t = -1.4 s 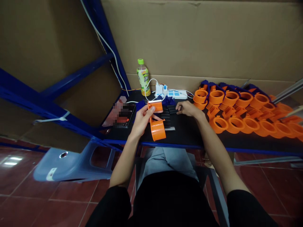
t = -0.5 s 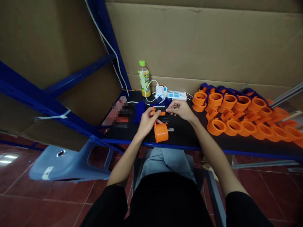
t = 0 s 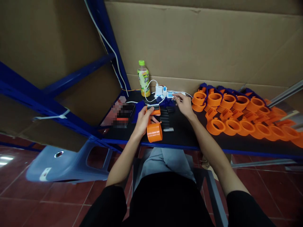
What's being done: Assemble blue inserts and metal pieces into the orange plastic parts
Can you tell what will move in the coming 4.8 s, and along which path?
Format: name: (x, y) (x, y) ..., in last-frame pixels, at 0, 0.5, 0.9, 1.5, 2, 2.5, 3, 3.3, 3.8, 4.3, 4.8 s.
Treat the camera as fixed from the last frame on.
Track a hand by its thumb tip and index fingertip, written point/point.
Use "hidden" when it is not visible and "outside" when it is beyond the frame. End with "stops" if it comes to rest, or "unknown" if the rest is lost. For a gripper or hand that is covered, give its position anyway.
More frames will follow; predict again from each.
orange plastic dispenser frame: (154, 125) (155, 125) (154, 123) (157, 124) (159, 126) (160, 125) (153, 119) (148, 120) (149, 121) (149, 119) (150, 117)
black clip strip: (154, 107) (153, 108) (152, 105) (150, 105) (150, 105) (148, 104) (142, 100) hidden hidden hidden hidden
small blue side insert: hidden hidden (178, 99) (157, 102) (158, 102) (157, 102) (149, 100) (142, 101) (144, 101) (139, 100) (139, 103)
large blue cover insert: hidden hidden hidden hidden hidden hidden hidden (156, 105) (158, 97) (152, 103) (152, 104)
left hand: (156, 107)/(153, 110) (157, 107)/(157, 108) (151, 103)/(155, 107) (152, 105)/(150, 108) (153, 106)/(150, 109) (152, 104)/(151, 107) (147, 103)/(149, 105) (145, 104)/(150, 104) (141, 101)/(151, 102) (139, 102)/(142, 104) (141, 104)/(141, 104)
right hand: (173, 98)/(171, 97) (174, 102)/(171, 100) (175, 99)/(175, 99) (159, 109)/(156, 105) (160, 110)/(154, 105) (159, 110)/(154, 104) (162, 102)/(155, 99) (157, 107)/(160, 109) (162, 96)/(164, 100) (151, 112)/(153, 105) (153, 112)/(152, 104)

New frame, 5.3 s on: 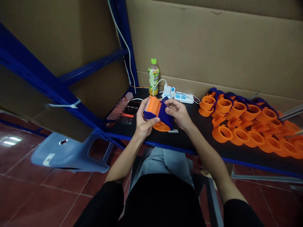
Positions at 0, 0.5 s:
small blue side insert: (149, 115) (154, 120)
left hand: (161, 118)/(153, 99) (165, 124)/(156, 102)

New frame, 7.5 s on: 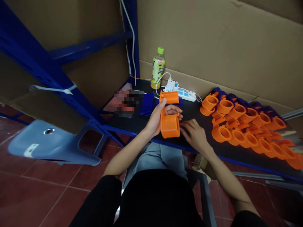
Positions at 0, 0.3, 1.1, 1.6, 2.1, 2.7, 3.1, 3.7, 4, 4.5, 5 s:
orange plastic dispenser frame: (169, 115) (169, 119) (170, 127) (172, 128) (173, 128) (174, 129) (172, 123) (166, 120) (167, 120) (171, 126) (172, 123)
metal blade: hidden hidden (198, 120) (197, 119) (198, 118) (183, 109) (180, 103) (172, 98) stops
black clip strip: hidden hidden hidden hidden hidden hidden hidden (185, 114) (188, 101) (189, 101) (182, 103)
left hand: (165, 96)/(178, 109) (163, 96)/(177, 113) (173, 105)/(179, 119) (177, 110)/(180, 124) (180, 113)/(181, 120) (183, 115)/(181, 117) (179, 109)/(176, 111) (168, 102)/(173, 107) (169, 103)/(172, 107) (174, 106)/(175, 109) (174, 104)/(171, 105)
right hand: (181, 128)/(179, 127) (176, 130)/(175, 132) (198, 122)/(200, 123) (200, 119)/(200, 122) (201, 119)/(201, 122) (184, 110)/(188, 113) (189, 98)/(184, 105) (186, 116)/(184, 113) (192, 102)/(188, 98) (190, 101)/(185, 98) (184, 106)/(183, 98)

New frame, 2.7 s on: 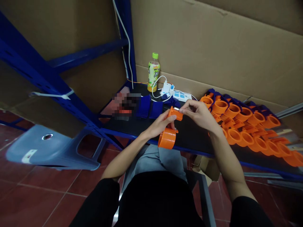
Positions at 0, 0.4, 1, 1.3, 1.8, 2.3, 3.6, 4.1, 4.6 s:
orange plastic dispenser frame: (169, 129) (166, 124) (162, 121) (162, 121) (166, 126) (167, 124) (161, 121) (164, 122) (163, 125)
metal blade: (177, 110) (175, 104) (166, 100) (167, 100) (168, 102) (166, 102) hidden hidden hidden
black clip strip: hidden hidden (181, 115) (182, 102) (182, 102) (176, 105) (161, 100) stops
small blue side insert: hidden hidden hidden hidden hidden hidden hidden (186, 102) (166, 99)
left hand: (177, 115)/(176, 118) (172, 110)/(171, 112) (162, 104)/(168, 109) (164, 105)/(167, 108) (168, 107)/(170, 110) (168, 105)/(166, 107) (159, 98)/(163, 106) (160, 100)/(164, 105) (159, 99)/(161, 107)
right hand: (178, 110)/(182, 113) (182, 100)/(178, 106) (182, 117)/(180, 114) (185, 102)/(182, 99) (183, 102)/(178, 99) (178, 107)/(177, 100) (182, 107)/(176, 104) (183, 101)/(182, 100) (168, 110)/(164, 107)

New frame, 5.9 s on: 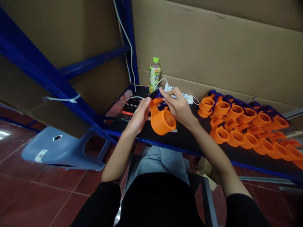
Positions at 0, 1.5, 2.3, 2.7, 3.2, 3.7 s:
orange plastic dispenser frame: hidden (155, 114) (158, 119) (160, 119) (163, 119) (166, 121)
small blue side insert: (161, 93) (144, 98) (147, 102) (151, 107) (156, 123) (161, 116)
large blue cover insert: hidden (163, 94) (164, 104) (167, 109) (173, 119) (174, 119)
right hand: (163, 99)/(156, 90) (168, 91)/(169, 94) (160, 110)/(165, 104) (163, 115)/(168, 108) (169, 115)/(172, 111) (172, 112)/(175, 112)

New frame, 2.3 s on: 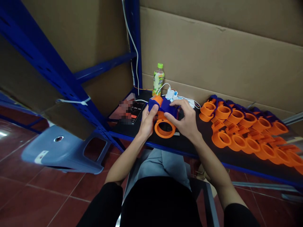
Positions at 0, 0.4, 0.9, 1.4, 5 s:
orange plastic dispenser frame: (163, 122) (165, 122) (168, 122) (170, 124) hidden
small blue side insert: (153, 105) (156, 110) (161, 125) (166, 119) hidden
large blue cover insert: (169, 108) (172, 112) (177, 122) (178, 122) hidden
left hand: (154, 104)/(159, 105) (163, 113)/(161, 105) (170, 133)/(167, 111) (176, 125)/(172, 106) (164, 116)/(167, 114)
right hand: (165, 113)/(170, 107) (168, 119)/(173, 112) (175, 118)/(176, 115) (177, 115)/(178, 115) unknown

